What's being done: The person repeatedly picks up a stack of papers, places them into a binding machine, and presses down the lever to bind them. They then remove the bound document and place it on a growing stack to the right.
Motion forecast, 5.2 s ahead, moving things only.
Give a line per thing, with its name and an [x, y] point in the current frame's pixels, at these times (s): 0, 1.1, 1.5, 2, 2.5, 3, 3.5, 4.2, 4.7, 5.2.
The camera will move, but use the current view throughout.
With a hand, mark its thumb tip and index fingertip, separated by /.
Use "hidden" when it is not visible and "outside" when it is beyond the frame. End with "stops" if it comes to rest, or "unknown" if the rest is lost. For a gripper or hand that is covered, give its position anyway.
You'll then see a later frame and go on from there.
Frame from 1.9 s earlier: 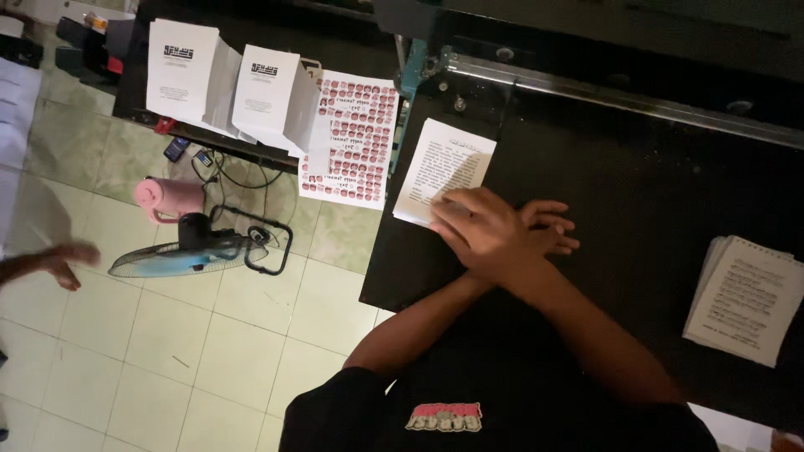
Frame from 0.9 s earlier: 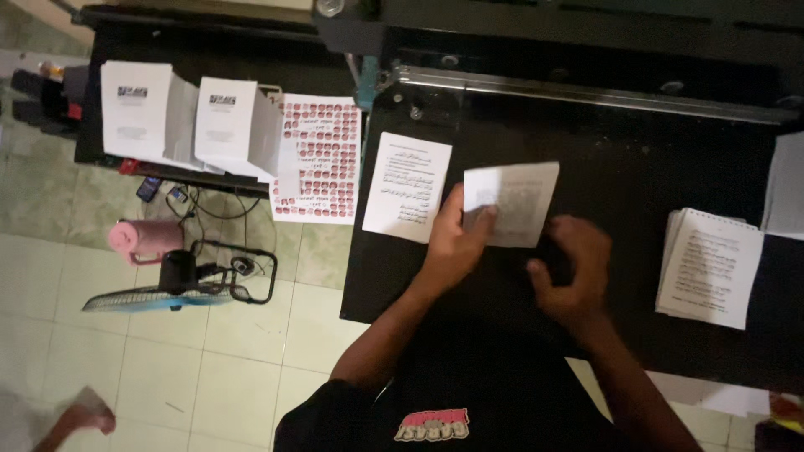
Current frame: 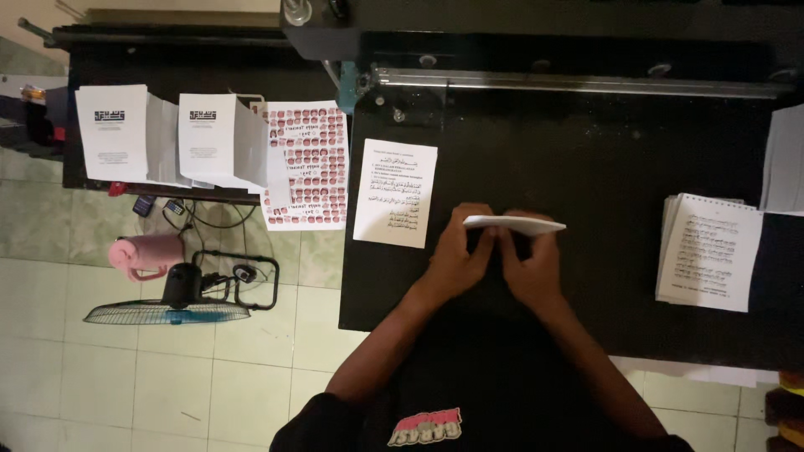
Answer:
bundle of printed pages: [513, 225] [501, 170] [480, 125] [480, 118] [480, 117] [519, 187] [771, 247] [718, 249] stops
bundle of printed pages: [396, 192] [396, 192] [396, 192] [396, 192] [396, 192] [396, 192] [396, 192] [396, 192] [394, 188] [471, 150]
left hand: [491, 228]/[489, 220] [483, 204]/[461, 177] [472, 199]/[455, 180] [491, 172]/[474, 146] [488, 161]/[470, 137] [508, 220]/[471, 191] [533, 254]/[525, 231] [483, 253]/[482, 231] [465, 240]/[467, 223] [471, 210]/[488, 199]
right hand: [504, 231]/[518, 222] [520, 200]/[539, 175] [500, 153]/[517, 133] [498, 140]/[514, 118] [497, 139]/[512, 115] [546, 220]/[564, 194] [741, 286]/[769, 266] [394, 257]/[396, 230] [389, 249]/[382, 228] [516, 204]/[508, 183]

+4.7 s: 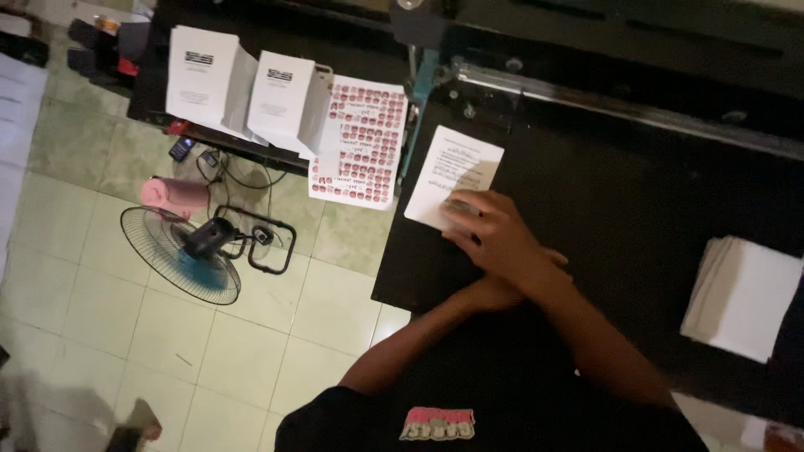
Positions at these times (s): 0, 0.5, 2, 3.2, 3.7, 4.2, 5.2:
bundle of printed pages: [455, 177] [537, 156] [555, 230] [549, 127] [552, 125] [552, 126] [691, 265]
left hand: [511, 240]/[514, 224] [529, 211]/[543, 206] [536, 228]/[535, 219] [559, 172]/[546, 150] [563, 158]/[544, 126] [564, 163]/[542, 130] [587, 269]/[579, 245]
right hand: [444, 232]/[441, 211] [577, 214]/[573, 193] [551, 233]/[562, 226] [567, 147]/[588, 127] [566, 135]/[585, 117] [567, 135]/[587, 118] [696, 298]/[721, 292]

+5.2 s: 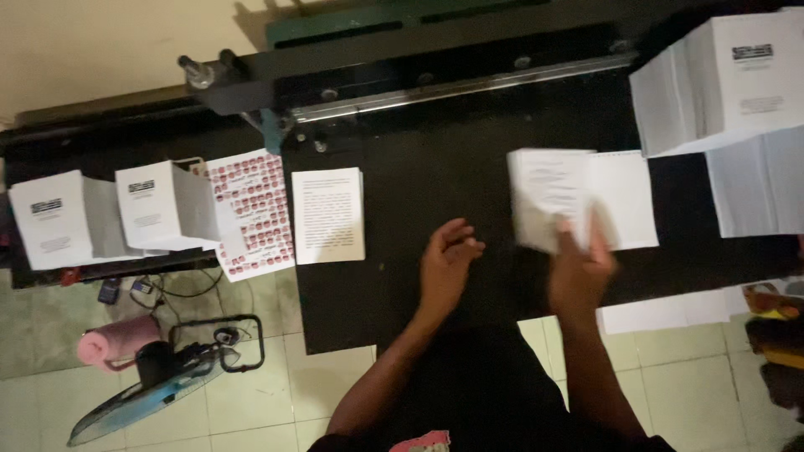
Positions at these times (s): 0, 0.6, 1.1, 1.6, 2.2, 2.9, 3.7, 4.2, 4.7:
bundle of printed pages: [553, 198] [619, 195] stops
bundle of printed pages: [328, 215] [328, 215] [328, 215] [318, 212] [320, 207] [415, 232] [442, 219] [443, 224] [431, 194]
left hand: [474, 241]/[462, 223] [455, 259]/[451, 240] [423, 279]/[426, 269] [423, 281]/[428, 274] [423, 272]/[421, 256] [400, 242]/[391, 225] [428, 227]/[418, 220] [422, 229]/[412, 222] [419, 220]/[406, 210]
right hand: [558, 226]/[574, 211] [442, 221]/[451, 195] [337, 262]/[322, 248] [331, 262]/[316, 251] [333, 248]/[323, 244] [431, 275]/[433, 236] [430, 229]/[442, 219] [430, 226]/[438, 218] [444, 221]/[455, 198]

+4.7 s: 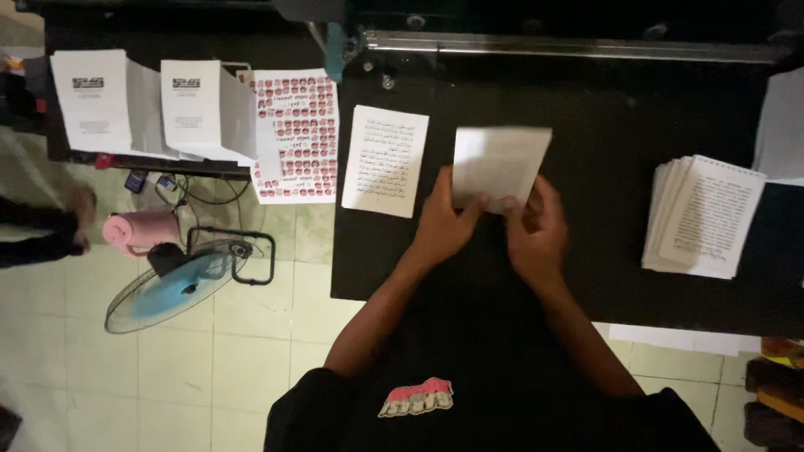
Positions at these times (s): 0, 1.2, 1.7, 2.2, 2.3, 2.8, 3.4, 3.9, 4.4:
bundle of printed pages: [499, 167] [469, 87] [473, 85] [511, 162] [521, 187] [779, 234] [700, 217] stops
bundle of printed pages: [386, 161] [386, 161] [386, 161] [386, 161] [386, 161] [386, 161] [386, 161] [386, 161] [401, 141]
left hand: [485, 195]/[471, 180] [473, 128]/[460, 104] [476, 135]/[462, 105] [494, 196]/[466, 175] [507, 210]/[494, 190] [524, 241]/[518, 220] [480, 260]/[477, 235] [447, 266]/[445, 234] [397, 209]/[428, 197]
right hand: [510, 202]/[528, 179] [489, 104]/[506, 78] [493, 102]/[510, 78] [535, 194]/[555, 169] [547, 218]/[567, 194] [735, 262]/[780, 246] [418, 221]/[421, 189] [367, 217]/[363, 192] [432, 182]/[413, 170]

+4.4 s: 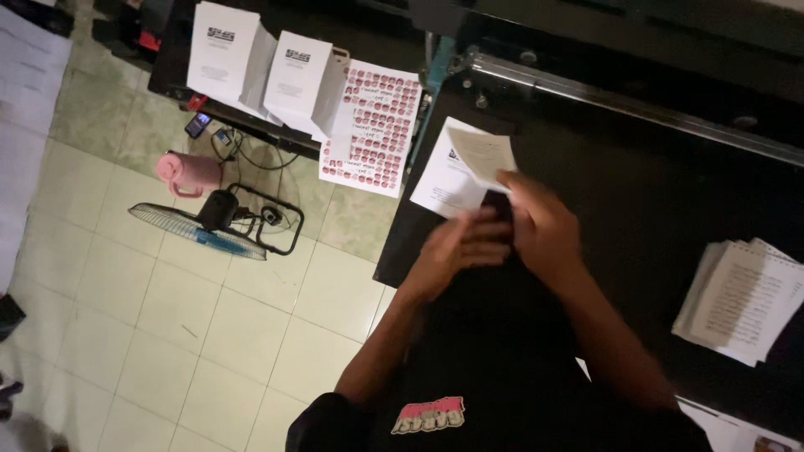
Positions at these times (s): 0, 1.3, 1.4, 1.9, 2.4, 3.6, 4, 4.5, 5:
bundle of printed pages: [482, 157] [552, 243] [554, 243] [558, 177] [548, 138] [558, 125] stops
left hand: [469, 215]/[495, 213] [542, 238]/[546, 238] [543, 236]/[550, 235] [549, 203]/[536, 177] [542, 193]/[515, 174] [555, 139]/[557, 117] [516, 131]/[545, 125] [531, 139]/[542, 131] [535, 186]/[531, 185]
right hand: [512, 200]/[496, 184] [546, 240]/[562, 240] [547, 239]/[562, 239] [578, 208]/[598, 188] [561, 165]/[585, 147] [568, 146]/[593, 128] [571, 146]/[593, 129] [569, 146]/[592, 129] [573, 158]/[597, 141]

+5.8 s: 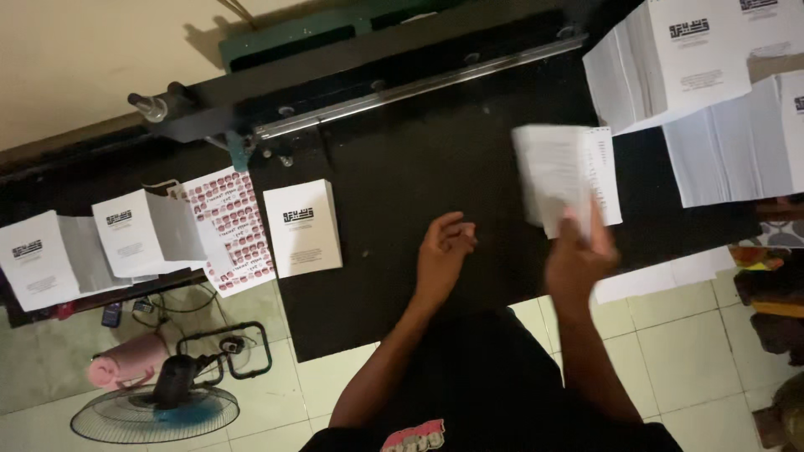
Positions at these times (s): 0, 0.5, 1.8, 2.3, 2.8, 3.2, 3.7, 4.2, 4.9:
bundle of printed pages: [557, 176] [577, 177] stops
bundle of pages with logo cover: [303, 227] [303, 227] [288, 232] [334, 206] [398, 225] [401, 233] [402, 238] [405, 234] [382, 176]
left hand: [467, 232]/[459, 216] [452, 239]/[447, 222] [411, 279]/[403, 261] [304, 266]/[323, 245] [384, 246]/[372, 233] [391, 247]/[373, 230] [385, 244]/[371, 244] [384, 246]/[376, 243] [379, 196]/[359, 185]
right hand: [561, 212]/[583, 193] [464, 207]/[475, 181] [289, 275]/[280, 272] [359, 225]/[352, 213] [398, 248]/[409, 209] [398, 247]/[399, 225] [395, 244]/[400, 236] [399, 240]/[400, 230] [406, 195]/[414, 171]

